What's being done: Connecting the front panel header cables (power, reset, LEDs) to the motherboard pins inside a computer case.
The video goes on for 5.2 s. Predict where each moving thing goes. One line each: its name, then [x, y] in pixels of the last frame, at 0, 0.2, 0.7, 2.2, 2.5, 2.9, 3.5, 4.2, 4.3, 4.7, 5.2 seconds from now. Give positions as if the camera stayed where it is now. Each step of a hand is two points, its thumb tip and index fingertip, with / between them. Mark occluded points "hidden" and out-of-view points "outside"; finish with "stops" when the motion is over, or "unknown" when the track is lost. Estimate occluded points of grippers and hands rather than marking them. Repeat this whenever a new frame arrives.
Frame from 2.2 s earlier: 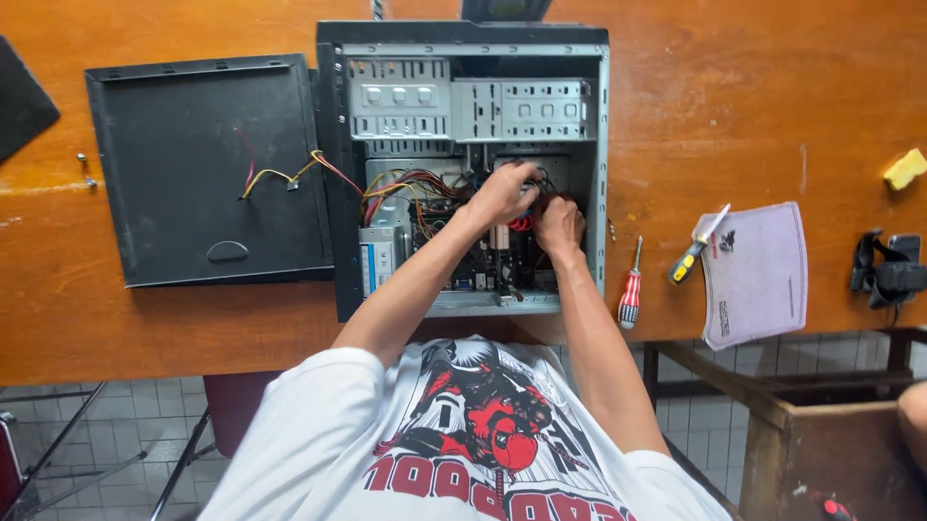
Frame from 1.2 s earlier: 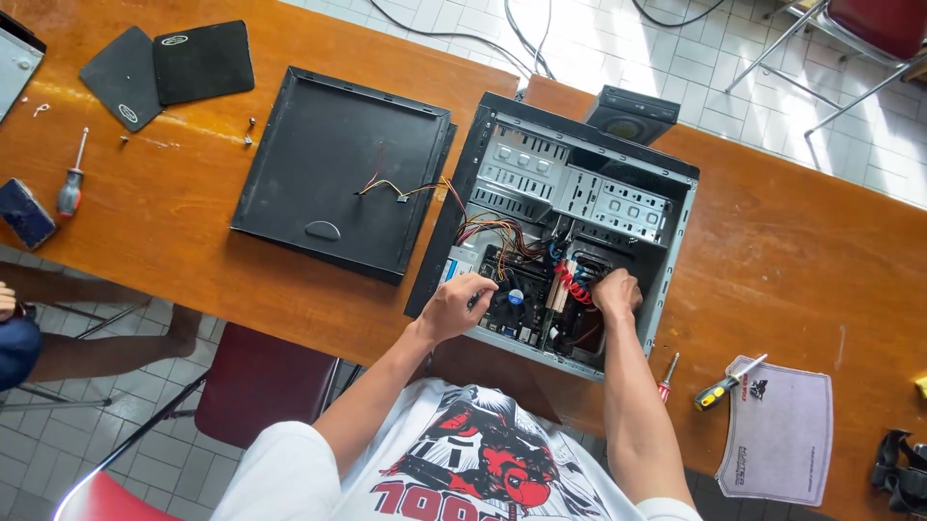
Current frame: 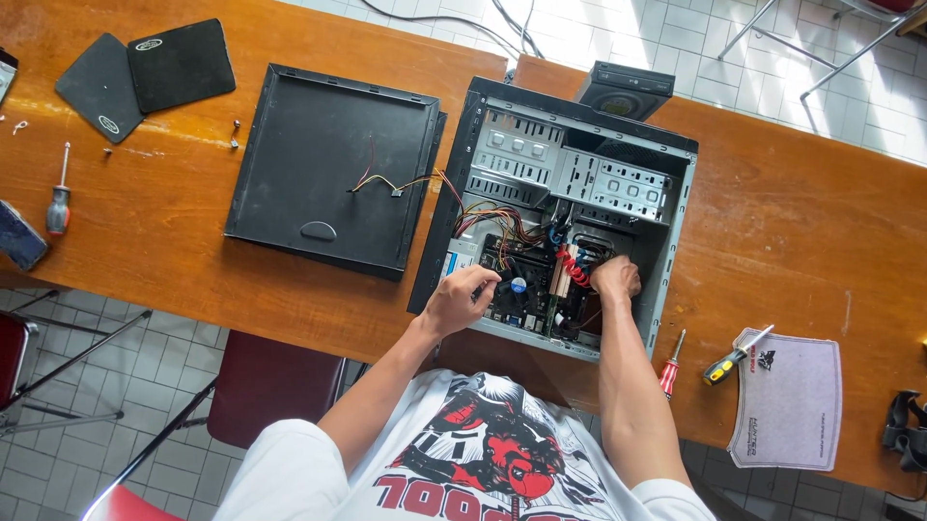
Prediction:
left hand: [495, 282]/[503, 282] [495, 282]/[503, 282] [493, 279]/[501, 278] [495, 275]/[502, 273] [497, 274]/[504, 273] [495, 275]/[503, 273] [495, 273]/[503, 272] [591, 251]/[601, 244] [593, 250]/[604, 246] [598, 256]/[608, 243] [597, 258]/[602, 248]
right hand: [605, 274]/[609, 276] [606, 270]/[611, 275] [612, 259]/[615, 262] [606, 271]/[607, 273] [610, 261]/[607, 267] [611, 271]/[616, 266] [605, 271]/[613, 264] [599, 262]/[609, 255] stops

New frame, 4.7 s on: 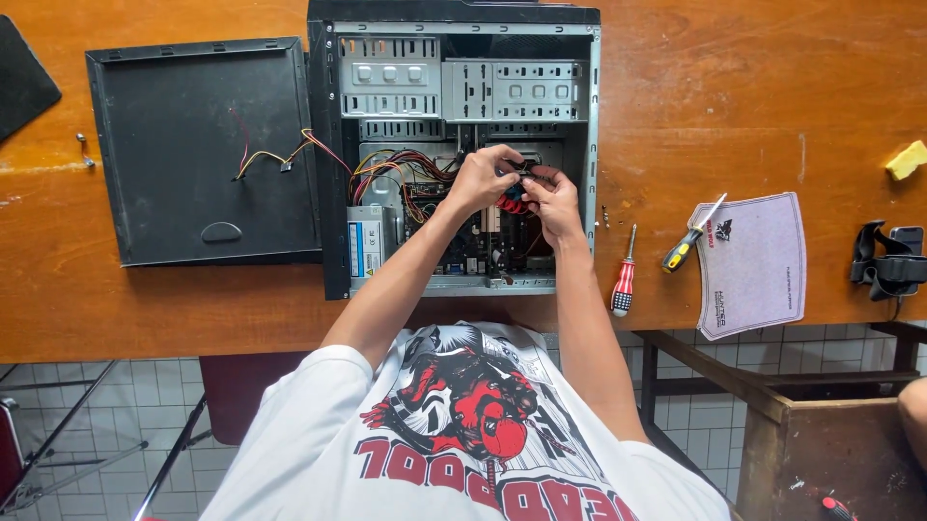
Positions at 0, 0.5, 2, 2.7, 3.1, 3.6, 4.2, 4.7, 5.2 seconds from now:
left hand: [516, 180]/[524, 162] [517, 183]/[520, 169] [518, 182]/[518, 174] [513, 184]/[520, 175] [517, 184]/[519, 171] [514, 183]/[516, 167] [508, 176]/[515, 165] [513, 174]/[517, 164] [501, 220]/[508, 205]
right hand: [523, 181]/[533, 170] [522, 180]/[536, 171] [525, 184]/[523, 179] [518, 188]/[516, 180] [522, 184]/[519, 180] [517, 179]/[516, 175] [516, 178]/[515, 172] [523, 176]/[522, 175] [528, 186]/[530, 184]

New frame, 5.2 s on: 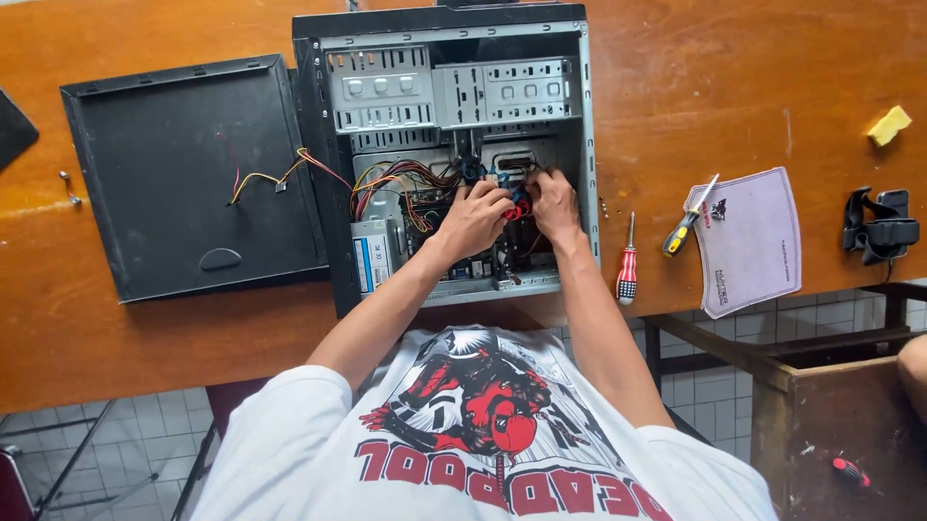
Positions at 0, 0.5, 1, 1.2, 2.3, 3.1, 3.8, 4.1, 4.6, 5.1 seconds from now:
left hand: [504, 223]/[510, 208] [505, 224]/[511, 207] [505, 225]/[512, 206] [505, 226]/[510, 206] [508, 226]/[514, 204] [506, 220]/[513, 203] [505, 196]/[513, 182] [500, 181]/[506, 158] [507, 170]/[518, 154] [512, 179]/[518, 176]
right hand: [526, 186]/[528, 184] [525, 188]/[528, 187] [534, 189]/[526, 184] [535, 188]/[529, 186] [527, 195]/[539, 172] [540, 188]/[539, 190] [542, 199]/[534, 176] [525, 207]/[521, 183] [534, 195]/[517, 179] [538, 180]/[530, 171]

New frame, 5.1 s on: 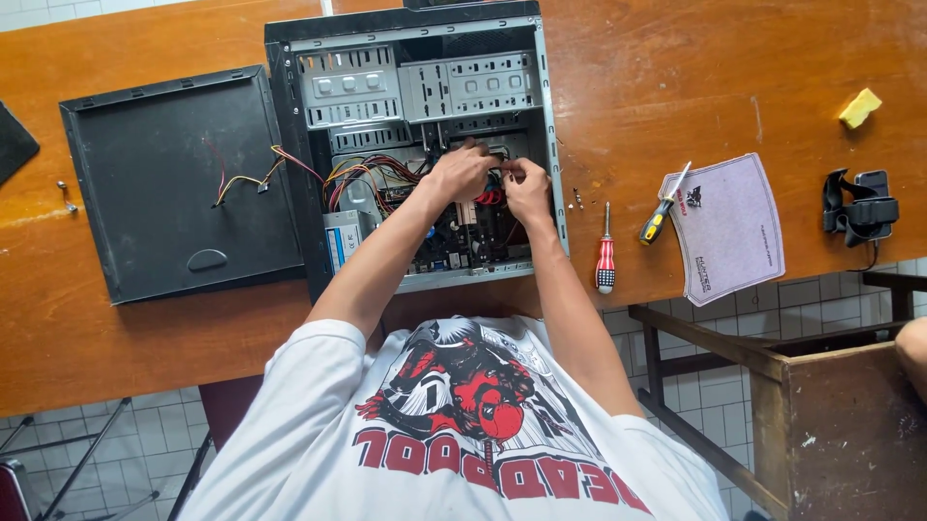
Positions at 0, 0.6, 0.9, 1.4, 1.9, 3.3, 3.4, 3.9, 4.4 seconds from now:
thin front panel header cable bundle: [503, 164] [509, 176] [514, 178] [512, 172] stops
left hand: [485, 174]/[491, 170] [491, 184]/[489, 180] [490, 190]/[486, 195] [496, 185]/[489, 187] stops
right hand: [507, 171]/[500, 163] [512, 188]/[514, 189] [521, 186]/[519, 188] [518, 171]/[510, 166] [511, 177]/[511, 172] stops

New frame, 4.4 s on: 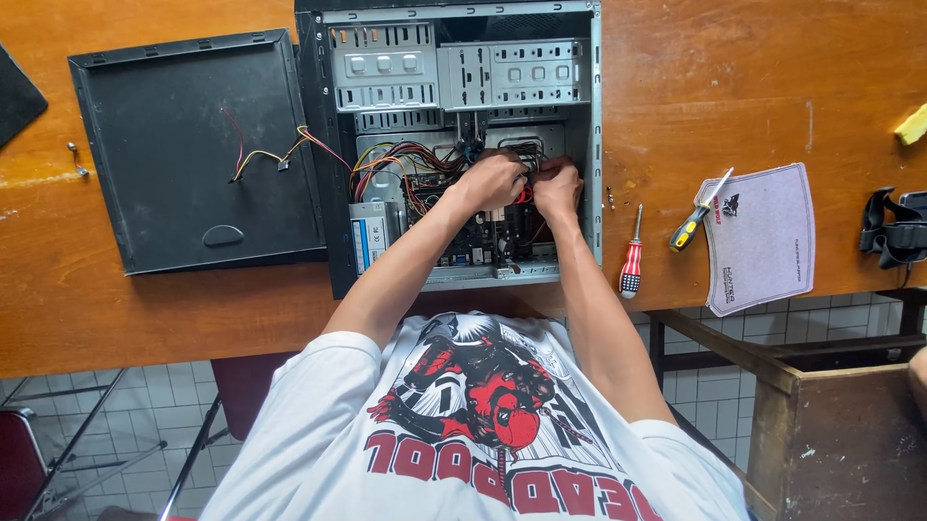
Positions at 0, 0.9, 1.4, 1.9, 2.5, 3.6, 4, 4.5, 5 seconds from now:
left hand: [523, 184]/[521, 177] [513, 181]/[526, 163] [409, 252]/[421, 243] [409, 250]/[421, 244] stops
right hand: [542, 173]/[545, 166] [543, 173]/[544, 165] [540, 173]/[541, 168] [534, 177]/[538, 172] [536, 178]/[542, 169] [539, 178]/[544, 176] [545, 173]/[549, 173] [542, 179]/[542, 177] [534, 182]/[530, 186]

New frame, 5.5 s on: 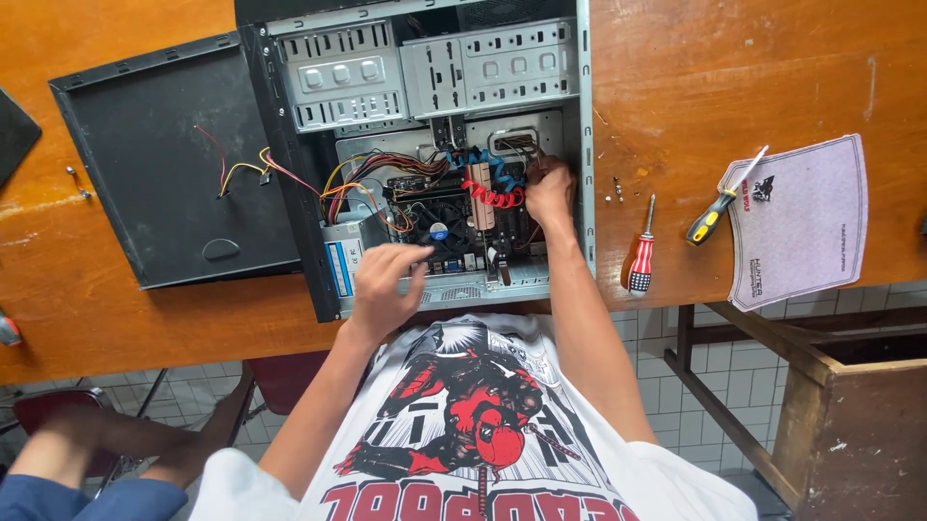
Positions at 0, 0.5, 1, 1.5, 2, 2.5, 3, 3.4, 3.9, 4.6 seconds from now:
left hand: [425, 264]/[434, 252] [502, 179]/[510, 172] [496, 190]/[501, 177] [498, 193]/[502, 178] [500, 191]/[503, 175] [504, 187]/[508, 172] stops
right hand: [533, 175]/[528, 179] [537, 167]/[533, 171] [533, 169]/[529, 171] [532, 166]/[530, 166] [535, 165]/[535, 165] [538, 171]/[550, 155] [537, 169]/[546, 161] stops

